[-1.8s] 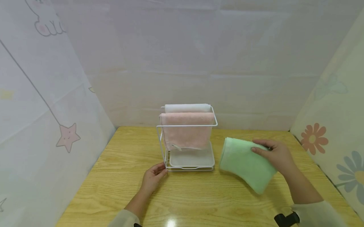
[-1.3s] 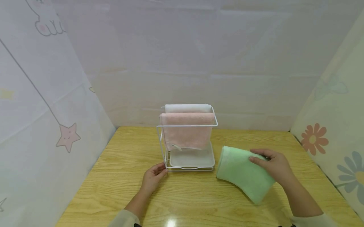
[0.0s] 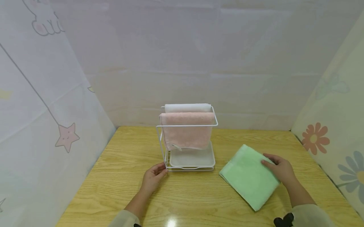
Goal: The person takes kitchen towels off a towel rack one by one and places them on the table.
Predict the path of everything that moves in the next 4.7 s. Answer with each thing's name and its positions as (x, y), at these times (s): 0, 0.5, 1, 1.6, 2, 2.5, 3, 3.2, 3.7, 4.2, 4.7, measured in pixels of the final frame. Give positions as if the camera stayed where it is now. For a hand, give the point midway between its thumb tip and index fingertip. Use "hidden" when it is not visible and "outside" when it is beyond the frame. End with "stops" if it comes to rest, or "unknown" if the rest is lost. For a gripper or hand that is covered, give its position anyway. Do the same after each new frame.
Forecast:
green towel: (250, 177) (250, 178) (251, 178) (250, 179) (251, 179) (252, 178) (253, 174) (254, 170) (260, 166) stops
right hand: (258, 157) (259, 162) (259, 164) (260, 165) (246, 171) (240, 174) (242, 172) (244, 172) (252, 168) (236, 175) (228, 181)

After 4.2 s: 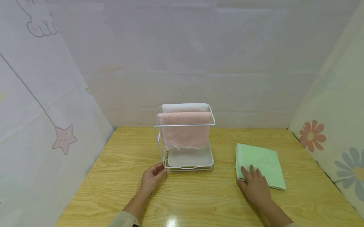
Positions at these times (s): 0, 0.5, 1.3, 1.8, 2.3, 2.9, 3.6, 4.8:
green towel: (259, 165) (258, 165) (264, 158) (269, 153) (271, 150) (274, 148) (277, 145) (279, 145)
right hand: (235, 174) (227, 179) (236, 176) (245, 172) unknown

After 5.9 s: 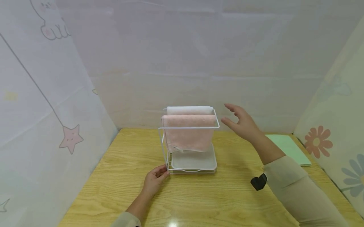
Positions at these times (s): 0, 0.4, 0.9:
right hand: (219, 112) (208, 108) (194, 110)

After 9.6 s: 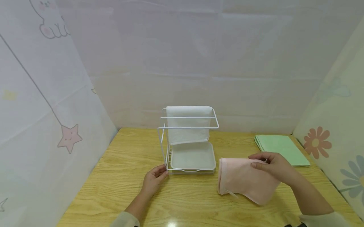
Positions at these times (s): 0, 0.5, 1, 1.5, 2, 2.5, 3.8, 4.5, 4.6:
pink towel: (248, 180) (245, 175) (248, 179) (249, 182) (249, 182) (249, 182) (249, 177) (245, 165) (244, 164)
right hand: (246, 161) (244, 157) (247, 158) (252, 163) (254, 166) (256, 166) (233, 192) (233, 181) (234, 180)

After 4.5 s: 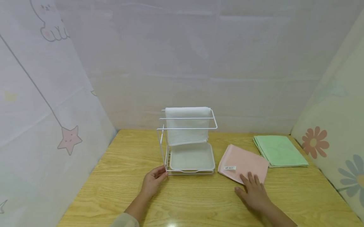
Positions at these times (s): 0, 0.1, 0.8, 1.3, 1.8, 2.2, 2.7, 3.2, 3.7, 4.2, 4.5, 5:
pink towel: (243, 165) (243, 164) (240, 157) (240, 158) (240, 156) (239, 151) (239, 147) stops
right hand: (232, 182) (233, 180) (234, 173) (227, 166) (223, 167) (226, 163) (227, 159) (226, 158) (228, 149) (226, 134) (222, 123) (213, 109)

